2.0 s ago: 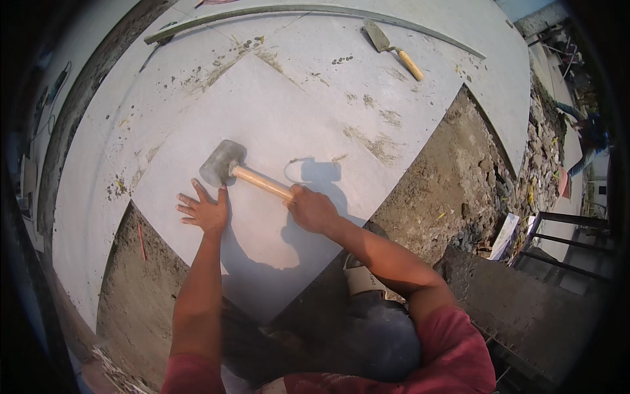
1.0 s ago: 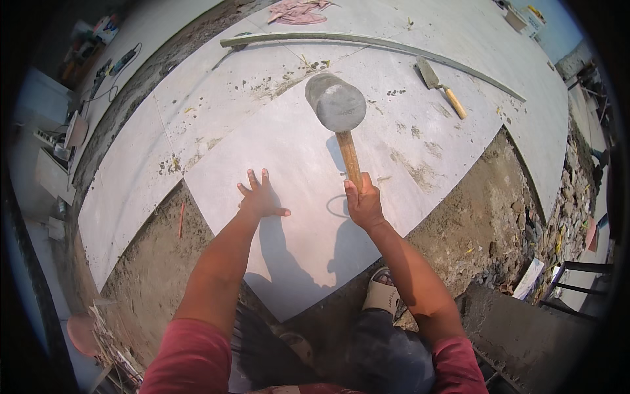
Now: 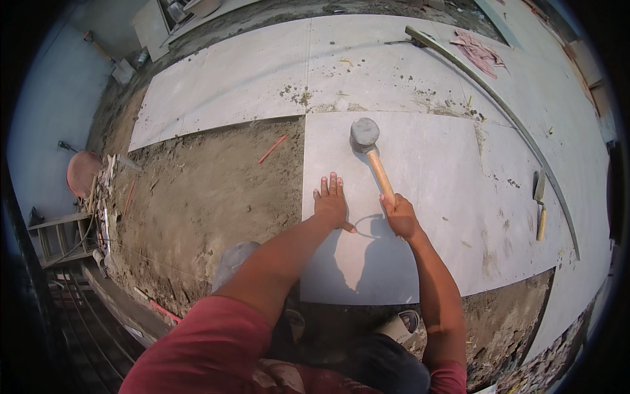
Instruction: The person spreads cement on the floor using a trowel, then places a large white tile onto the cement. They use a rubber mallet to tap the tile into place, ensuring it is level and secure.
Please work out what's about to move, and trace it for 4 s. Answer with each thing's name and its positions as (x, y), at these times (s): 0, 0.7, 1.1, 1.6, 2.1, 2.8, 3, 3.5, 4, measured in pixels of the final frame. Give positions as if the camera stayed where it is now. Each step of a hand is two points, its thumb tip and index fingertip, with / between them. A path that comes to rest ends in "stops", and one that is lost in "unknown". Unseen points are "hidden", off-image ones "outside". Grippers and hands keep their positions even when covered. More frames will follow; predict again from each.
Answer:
rubber mallet with wooden handle: (373, 155) (413, 172) (436, 197) stops
trowel with wooden handle: (540, 202) (540, 202) (540, 202) (542, 207) (389, 134) (312, 123) (314, 140) (298, 233) (298, 292)
left hand: (351, 232)/(337, 179) (342, 231)/(326, 177) (330, 232)/(316, 177) (341, 234)/(329, 179) (347, 231)/(335, 200) (341, 331)/(337, 302) (336, 328)/(333, 303) (316, 337)/(316, 327) (308, 343)/(314, 344)
right hand: (386, 189)/(393, 199) (425, 217)/(433, 221) (514, 225)/(525, 225) (536, 230)/(544, 226) (413, 152)/(415, 137) (320, 123)/(326, 120) (324, 136)/(329, 137) (312, 237)/(320, 238) (320, 307)/(324, 299)

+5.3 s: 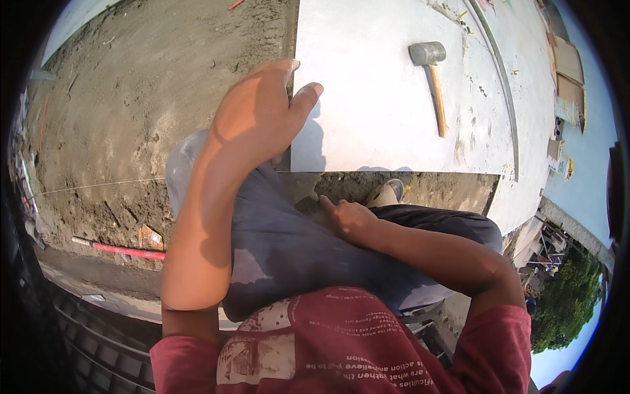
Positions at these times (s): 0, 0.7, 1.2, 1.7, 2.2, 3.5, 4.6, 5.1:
rubber mallet with wooden handle: (433, 74) (433, 74) (433, 74) (433, 74) (433, 74) (433, 74) (478, 137) (521, 113)
trowel with wooden handle: (313, 200) (367, 194) (439, 190) (410, 194) (467, 211) (462, 215) stops
left hand: (309, 85)/(285, 67) (332, 96)/(329, 48) (325, 95)/(315, 43) unknown
right hand: (333, 218)/(326, 197) (374, 214)/(368, 197) (421, 214)/(419, 214) (384, 209)/(381, 207) (439, 219)/(438, 216) (438, 155)/(440, 151) (434, 173)/(427, 176) (474, 136)/(462, 139)

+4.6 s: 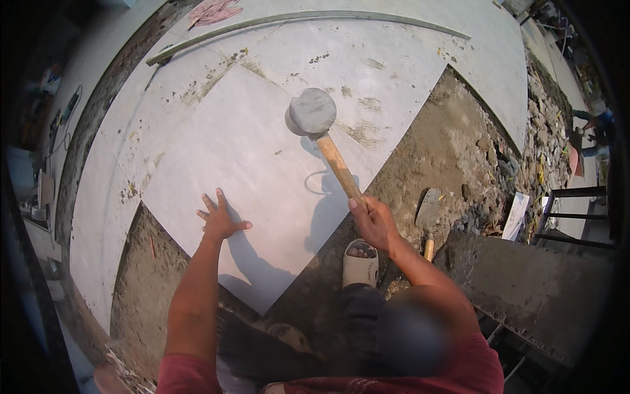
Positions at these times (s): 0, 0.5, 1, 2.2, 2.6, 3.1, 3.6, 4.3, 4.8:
rubber mallet with wooden handle: (323, 140) (290, 66) (273, 64) (141, 171) (143, 150) (211, 72) (241, 90) (154, 112) (279, 143)
right hand: (351, 210)/(357, 212) (315, 152)/(325, 159) (287, 134)/(298, 143) (185, 188)/(209, 188) (196, 175)/(219, 183) (240, 129)/(257, 141) (268, 122)/(281, 134) (200, 157)/(219, 158) (313, 215)/(327, 212)

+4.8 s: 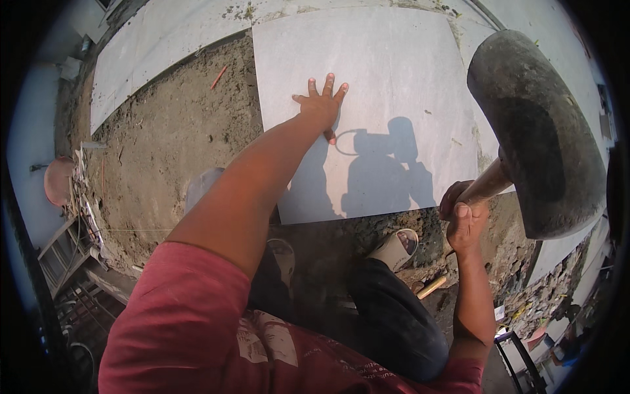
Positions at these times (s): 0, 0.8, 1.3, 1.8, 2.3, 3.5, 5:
rubber mallet with wooden handle: (522, 153) (412, 212) (404, 12) (357, 77) (451, 60) (450, 75) (423, 192)
left hand: (326, 144)/(340, 87) (325, 144)/(337, 87) (331, 146)/(318, 95) (332, 147)/(319, 95) (352, 141)/(363, 88) (351, 148)/(363, 94) unknown
right hand: (446, 196)/(443, 199) (397, 238)/(396, 241) (374, 95)/(376, 100) (375, 125)/(384, 137) (444, 113)/(441, 131) (444, 125)/(443, 145) (422, 231)/(418, 238)

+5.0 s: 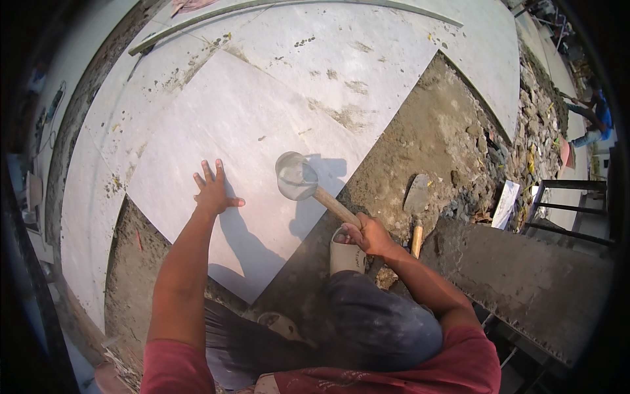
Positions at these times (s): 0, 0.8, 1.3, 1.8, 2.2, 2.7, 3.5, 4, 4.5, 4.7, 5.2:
rubber mallet with wooden handle: (318, 193) (301, 227) (254, 250) (250, 267) (220, 191) (162, 130) (158, 105) (237, 21) (184, 26) (202, 109) (181, 84)
right hand: (343, 223)/(354, 226) (333, 243)/(345, 236) (308, 259)/(326, 251) (300, 269)/(316, 259) (272, 224)/(290, 223) (204, 187)/(222, 189) (216, 150)/(235, 157) (266, 88)/(277, 111) (220, 91)/(236, 108) (226, 119)/(246, 127) (218, 111)/(239, 123)

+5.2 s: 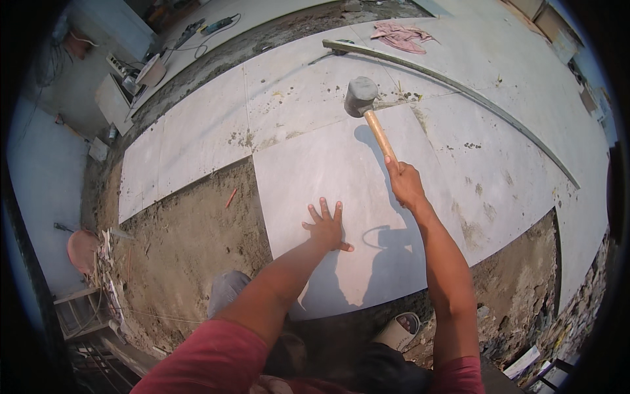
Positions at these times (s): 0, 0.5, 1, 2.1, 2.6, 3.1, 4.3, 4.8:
rubber mallet with wooden handle: (370, 116) (408, 158) (422, 241) (387, 136) (377, 100) (301, 163) (406, 322) (384, 259)
left hand: (351, 251)/(335, 204) (343, 248)/(328, 203) (335, 246)/(321, 199) (355, 249)/(352, 198) (352, 246)/(350, 196) (326, 260)/(302, 214) (306, 255)/(311, 210) (315, 248)/(318, 205)
right hand: (387, 163)/(395, 183) (416, 232)/(421, 238) (426, 291)/(429, 293) (401, 186)/(408, 199) (396, 163)/(396, 188) (329, 196)/(344, 202) (390, 320)/(396, 319) (403, 289)/(409, 296)

